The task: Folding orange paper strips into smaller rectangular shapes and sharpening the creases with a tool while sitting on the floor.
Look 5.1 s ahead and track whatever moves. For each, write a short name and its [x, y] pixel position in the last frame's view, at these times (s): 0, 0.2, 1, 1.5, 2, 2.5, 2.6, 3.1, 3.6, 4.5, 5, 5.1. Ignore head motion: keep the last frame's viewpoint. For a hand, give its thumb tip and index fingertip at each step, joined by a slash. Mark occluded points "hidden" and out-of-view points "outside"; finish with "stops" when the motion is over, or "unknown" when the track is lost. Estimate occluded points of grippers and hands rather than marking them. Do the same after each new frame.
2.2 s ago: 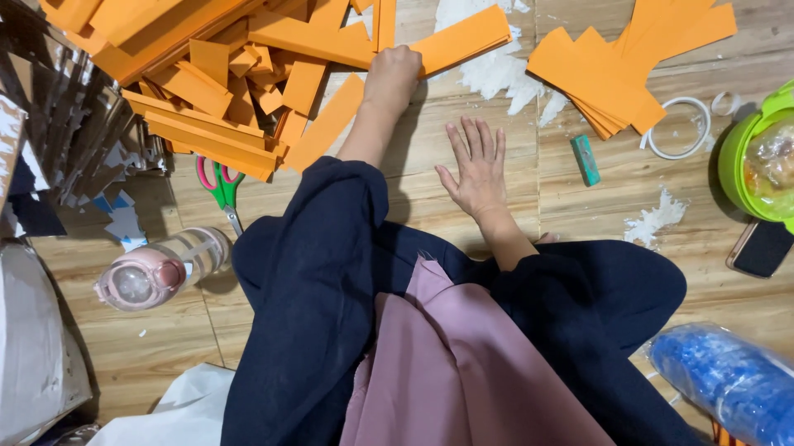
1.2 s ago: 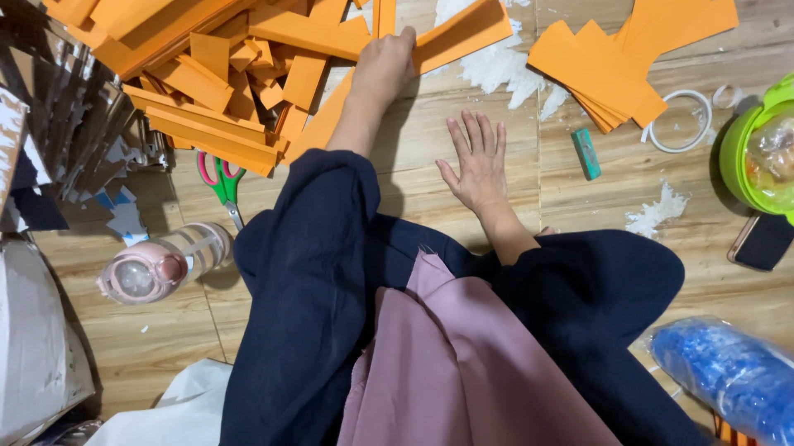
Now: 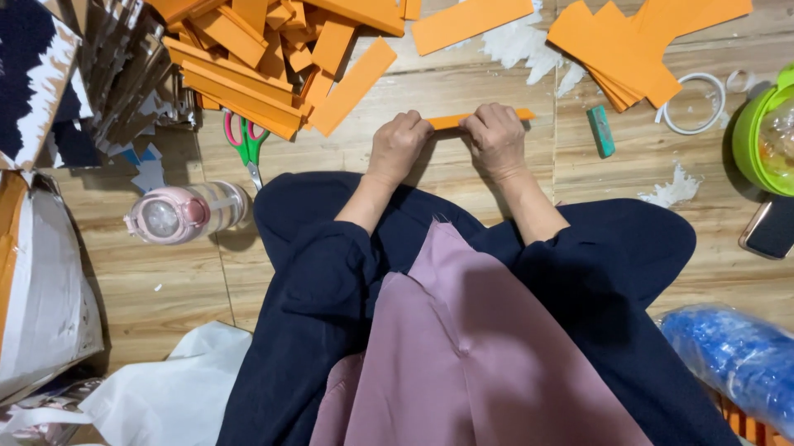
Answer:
orange paper strips: [474, 120] [469, 134] [467, 133] [466, 132] [480, 134] [481, 132] [479, 133] [481, 129] [480, 130] [471, 135] [465, 139] [442, 128]
left hand: [431, 125]/[426, 131] [428, 145]/[425, 151] [424, 140]/[420, 142] [417, 124]/[419, 120] [464, 142]/[455, 143] [468, 142]/[464, 137] [483, 135]/[483, 140] [479, 137]/[477, 138] [479, 133]/[481, 136] [436, 146]/[433, 149] [421, 126]/[421, 131] [407, 107]/[415, 104]
right hand: [454, 120]/[468, 129] [452, 142]/[463, 151] [461, 141]/[465, 139] [465, 139]/[469, 138] [488, 145]/[495, 142] [501, 139]/[501, 139] [495, 137]/[501, 139] [517, 139]/[518, 136] [520, 140]/[524, 139] [495, 160]/[499, 138] [495, 147]/[501, 147] [491, 150]/[488, 147]

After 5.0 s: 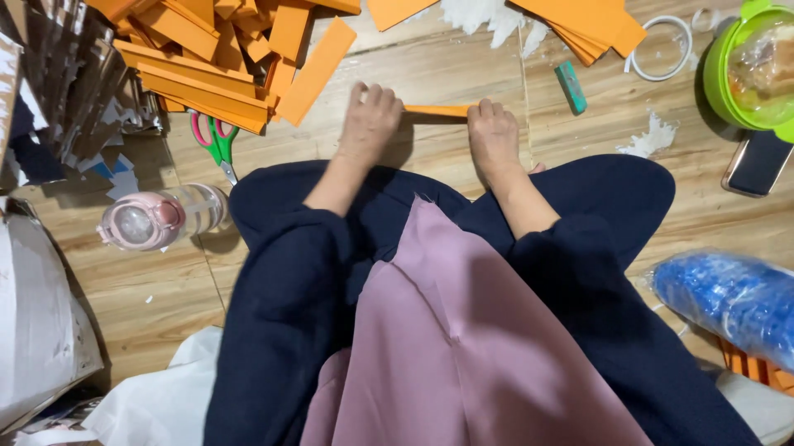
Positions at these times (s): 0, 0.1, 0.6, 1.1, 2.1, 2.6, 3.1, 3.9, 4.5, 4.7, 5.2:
orange paper strips: [438, 111] [414, 102] [421, 85] [423, 90] [422, 90] [422, 91] [421, 90] [425, 101] hidden hidden hidden
teal green lighter: [571, 88] [571, 88] [571, 88] [543, 80] [472, 103] [431, 116] [447, 143] [431, 31] [564, 55] stops
left hand: [393, 102]/[393, 107] [375, 84]/[384, 79] [436, 113]/[433, 63] [434, 135]/[428, 63] [432, 135]/[410, 57] [429, 134]/[410, 57] [423, 141]/[411, 54] [420, 134]/[427, 73] outside outside [403, 13]/outside
right hand: [470, 117]/[475, 117] [465, 120]/[462, 118] [439, 130]/[450, 130] [541, 90]/[548, 82] [428, 22]/[425, 13] [440, 119]/[439, 112] [450, 148]/[453, 141] [438, 35]/[441, 27] [453, 79]/[460, 46] [447, 79]/[453, 44] [444, 88]/[451, 55]

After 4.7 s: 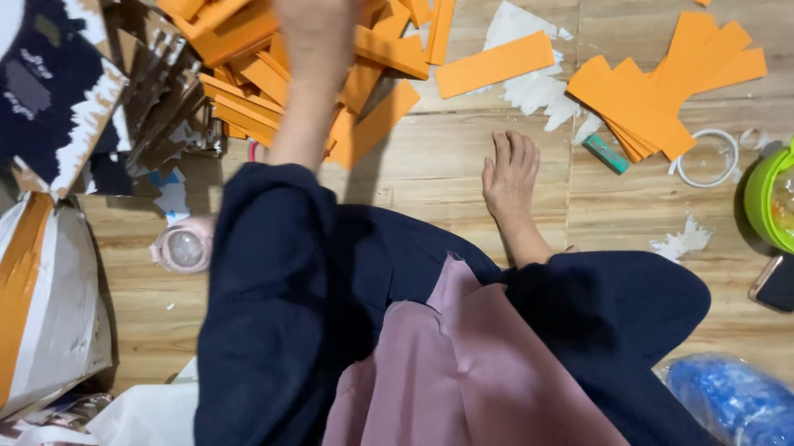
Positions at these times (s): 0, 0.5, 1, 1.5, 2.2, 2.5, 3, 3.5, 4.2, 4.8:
orange paper strips: [495, 64] [495, 64] [497, 70] [501, 72] [477, 184] [481, 191] [476, 201] [477, 199] [482, 203] [492, 214]
left hand: [415, 63]/[418, 11] [452, 91]/[456, 70] [452, 92]/[445, 90] [442, 82]/[451, 75] [445, 174]/[447, 175] [419, 165]/[416, 176] [434, 188]/[438, 179] [438, 190]/[441, 179] [439, 187]/[443, 185] [448, 193]/[450, 187]
right hand: [486, 161]/[497, 133] [481, 167]/[492, 140] [480, 167]/[492, 138] [481, 166]/[493, 139] [474, 177]/[473, 172] [481, 180]/[471, 171] [502, 193]/[542, 146] [503, 192]/[500, 182] [505, 194]/[506, 187] [480, 196]/[478, 193]

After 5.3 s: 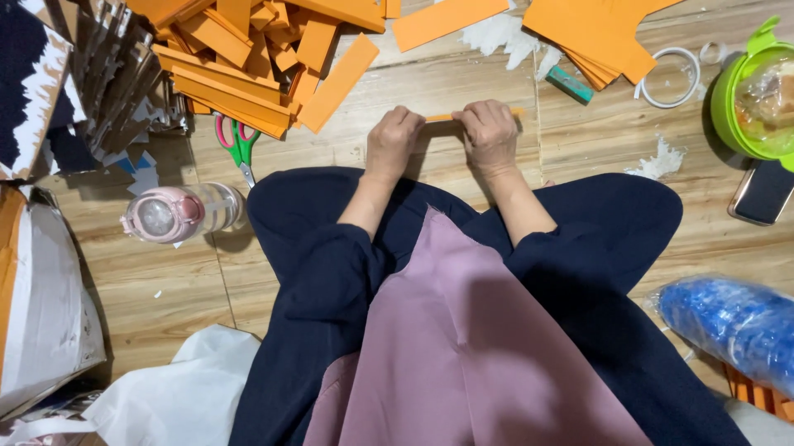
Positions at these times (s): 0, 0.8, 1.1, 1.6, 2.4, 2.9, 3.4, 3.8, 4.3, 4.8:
orange paper strips: [463, 116] [453, 121] [453, 119] [455, 117] [465, 115] [464, 115] [459, 117] [461, 112] [446, 122] [442, 93]
left hand: [423, 119]/[418, 125] [415, 133]/[413, 136] [411, 133]/[412, 136] [409, 130]/[399, 110] [480, 169]/[471, 117] [481, 170]/[471, 117] [471, 171]/[472, 118] [448, 160]/[426, 124] [412, 113]/[412, 110] [454, 128]/[456, 83]
right hand: [453, 114]/[460, 118] [448, 128]/[454, 130] [452, 127]/[454, 124] [446, 123]/[458, 122] [502, 117]/[504, 114] [511, 116]/[512, 113] [473, 147]/[472, 119] [484, 154]/[506, 113] [484, 146]/[495, 141] [478, 122]/[489, 131]

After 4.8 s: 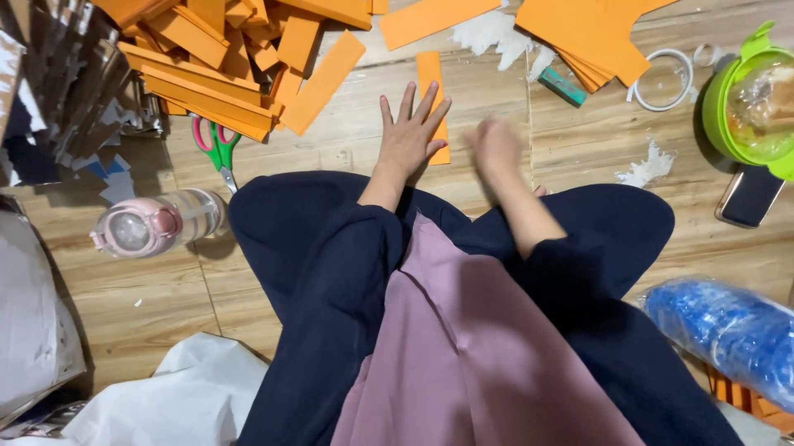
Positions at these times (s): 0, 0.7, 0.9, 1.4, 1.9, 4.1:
orange paper strips: [433, 108] [432, 110] [432, 110] [430, 112] [406, 132] hidden
teal green lighter: [562, 87] [440, 137] [438, 88] [438, 115] [493, 142] [555, 142]
left hand: [445, 142]/[447, 98] [435, 159]/[421, 82] [434, 157]/[420, 81] [430, 164]/[419, 82] [437, 159]/[403, 107] outside
right hand: [469, 136]/[480, 145] [446, 142]/[444, 129] [441, 93]/[441, 76] [443, 116]/[446, 114] [494, 161]/[501, 142] [486, 134]/[507, 91]

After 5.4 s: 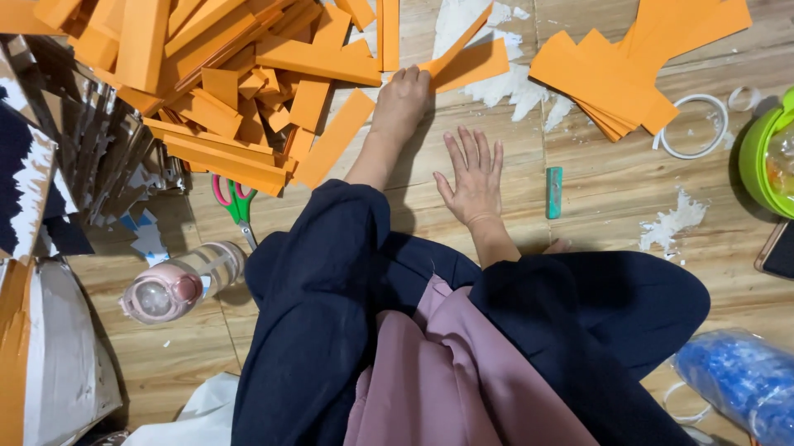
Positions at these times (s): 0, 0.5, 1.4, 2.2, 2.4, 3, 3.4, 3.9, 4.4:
orange paper strips: [459, 64] [461, 70] [441, 142] [454, 173] [451, 166] [454, 166] [452, 178] [451, 191] [456, 201]
left hand: [420, 87]/[419, 83] [428, 107]/[419, 69] [402, 157]/[414, 148] [414, 186]/[412, 173] [409, 178]/[407, 165] [416, 180]/[416, 172] [411, 189]/[414, 185] [414, 197]/[418, 190] [423, 207]/[422, 204]
right hand: [437, 174]/[450, 134] [437, 173]/[450, 132] [466, 164]/[523, 128] [481, 177]/[494, 166] [482, 169]/[492, 159] [484, 171]/[489, 163] [482, 180]/[488, 177] [441, 213]/[441, 201] [447, 202]/[446, 197]

